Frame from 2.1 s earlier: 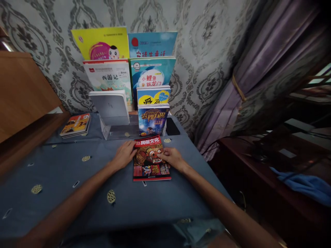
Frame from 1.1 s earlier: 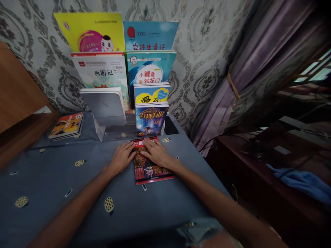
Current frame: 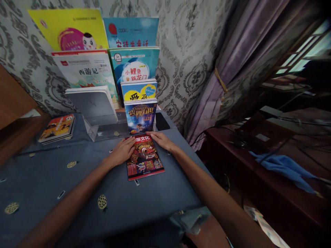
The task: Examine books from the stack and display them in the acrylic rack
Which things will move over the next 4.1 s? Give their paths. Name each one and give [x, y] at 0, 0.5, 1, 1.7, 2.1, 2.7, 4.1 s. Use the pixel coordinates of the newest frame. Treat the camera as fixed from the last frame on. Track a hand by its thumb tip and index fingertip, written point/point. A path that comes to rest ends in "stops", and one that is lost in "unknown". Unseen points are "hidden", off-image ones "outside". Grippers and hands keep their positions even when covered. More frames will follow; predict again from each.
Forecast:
left hand: [133, 147]/[137, 141] [152, 153]/[157, 147] [156, 169]/[166, 166] [134, 151]/[139, 144] [122, 145]/[129, 139] [127, 148]/[130, 142] [129, 148]/[130, 143]
right hand: [149, 134]/[144, 133] [149, 134]/[144, 133] [148, 134]/[144, 134] [148, 139]/[144, 136] [133, 147]/[131, 142] [126, 175]/[122, 168] [154, 187]/[152, 168]

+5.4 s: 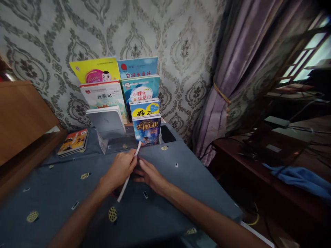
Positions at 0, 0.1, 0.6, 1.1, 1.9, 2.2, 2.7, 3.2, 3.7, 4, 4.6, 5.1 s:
red book with lion mask cover: [128, 174] [131, 173] [130, 162] [127, 174] [131, 175] [131, 177] [126, 173] [132, 176] [138, 177] [134, 179] [126, 178] [125, 183]
left hand: [136, 157]/[138, 158] [138, 158]/[140, 158] [121, 150]/[121, 148] [115, 181]/[124, 177] [137, 168]/[134, 163] [139, 175]/[138, 170] [132, 162]/[128, 165] [131, 165]/[129, 167] [131, 168]/[134, 169] [128, 165]/[125, 158] [108, 156]/[121, 166] [103, 163]/[117, 167]
right hand: [138, 161]/[133, 158] [138, 156]/[130, 157] [139, 144]/[134, 148] [141, 176]/[140, 179] [137, 154]/[132, 163] [138, 156]/[130, 162] [138, 164]/[130, 159] [142, 165]/[131, 161] [147, 165]/[134, 168] [139, 163]/[134, 165] [135, 164]/[127, 177] [133, 174]/[128, 172]

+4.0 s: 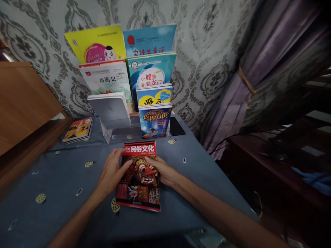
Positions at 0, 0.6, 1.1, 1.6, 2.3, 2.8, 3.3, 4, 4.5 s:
red book with lion mask cover: [139, 175] [131, 176] [130, 180] [126, 191] [106, 106] [112, 107] [111, 113] stops
left hand: [133, 160]/[130, 151] [110, 149]/[124, 160] [106, 156]/[120, 160] [105, 174]/[116, 176] [83, 99]/[93, 97] [91, 98]/[101, 101] [93, 107]/[94, 107] [94, 107]/[94, 95] [95, 104]/[95, 95]
right hand: [145, 158]/[139, 159] [141, 161]/[131, 172] [138, 171]/[133, 167] [133, 173]/[133, 171] [122, 104]/[118, 100] [125, 106]/[123, 102] [124, 110]/[124, 108] [123, 115]/[124, 106] [125, 114]/[124, 106]

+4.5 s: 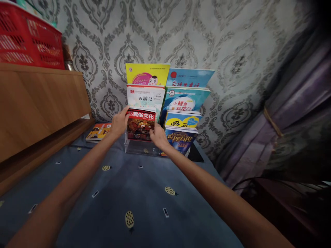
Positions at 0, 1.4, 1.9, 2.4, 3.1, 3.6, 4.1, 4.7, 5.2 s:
left hand: [128, 114]/[130, 107] [128, 114]/[126, 105] [129, 114]/[129, 106] [127, 114]/[124, 105] [127, 114]/[130, 111] [127, 114]/[129, 114] [128, 115]/[129, 114] [130, 121]/[127, 111] [132, 121]/[128, 108]
right hand: [151, 129]/[151, 121] [149, 122]/[153, 107] [148, 121]/[153, 106] [149, 121]/[153, 105] [150, 120]/[151, 106] [151, 119]/[154, 106] [153, 125]/[156, 113] [152, 143]/[153, 131] [142, 177]/[135, 167]

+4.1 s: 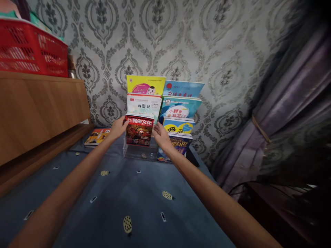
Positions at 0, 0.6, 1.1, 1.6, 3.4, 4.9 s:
orange book with horse rider cover: [98, 136] [98, 136] [98, 136] [98, 136] [99, 141] [117, 183]
left hand: [128, 121]/[128, 120] [129, 126]/[127, 117] [131, 127]/[127, 114] [133, 129]/[129, 114] [99, 154]/[102, 149] [119, 175]/[115, 165]
right hand: [151, 130]/[154, 120] [150, 147]/[151, 136] [140, 182]/[133, 171] [140, 182]/[134, 173] [137, 182]/[133, 176] [149, 174]/[145, 166]

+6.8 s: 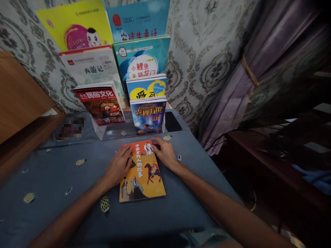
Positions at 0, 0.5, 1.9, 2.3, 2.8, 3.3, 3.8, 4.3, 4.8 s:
left hand: [131, 157]/[134, 148] [148, 152]/[152, 143] [150, 162]/[158, 158] [154, 181]/[162, 176] [154, 199]/[165, 192] [151, 181]/[160, 175] [143, 181]/[158, 175] [126, 192]/[141, 180] [117, 194]/[129, 181]
right hand: [152, 145]/[148, 139] [153, 145]/[150, 135] [155, 145]/[149, 138] [154, 145]/[148, 138] [154, 145]/[148, 139] [150, 147]/[145, 140] [147, 151]/[143, 143] [147, 151]/[143, 143] [146, 153]/[141, 146]

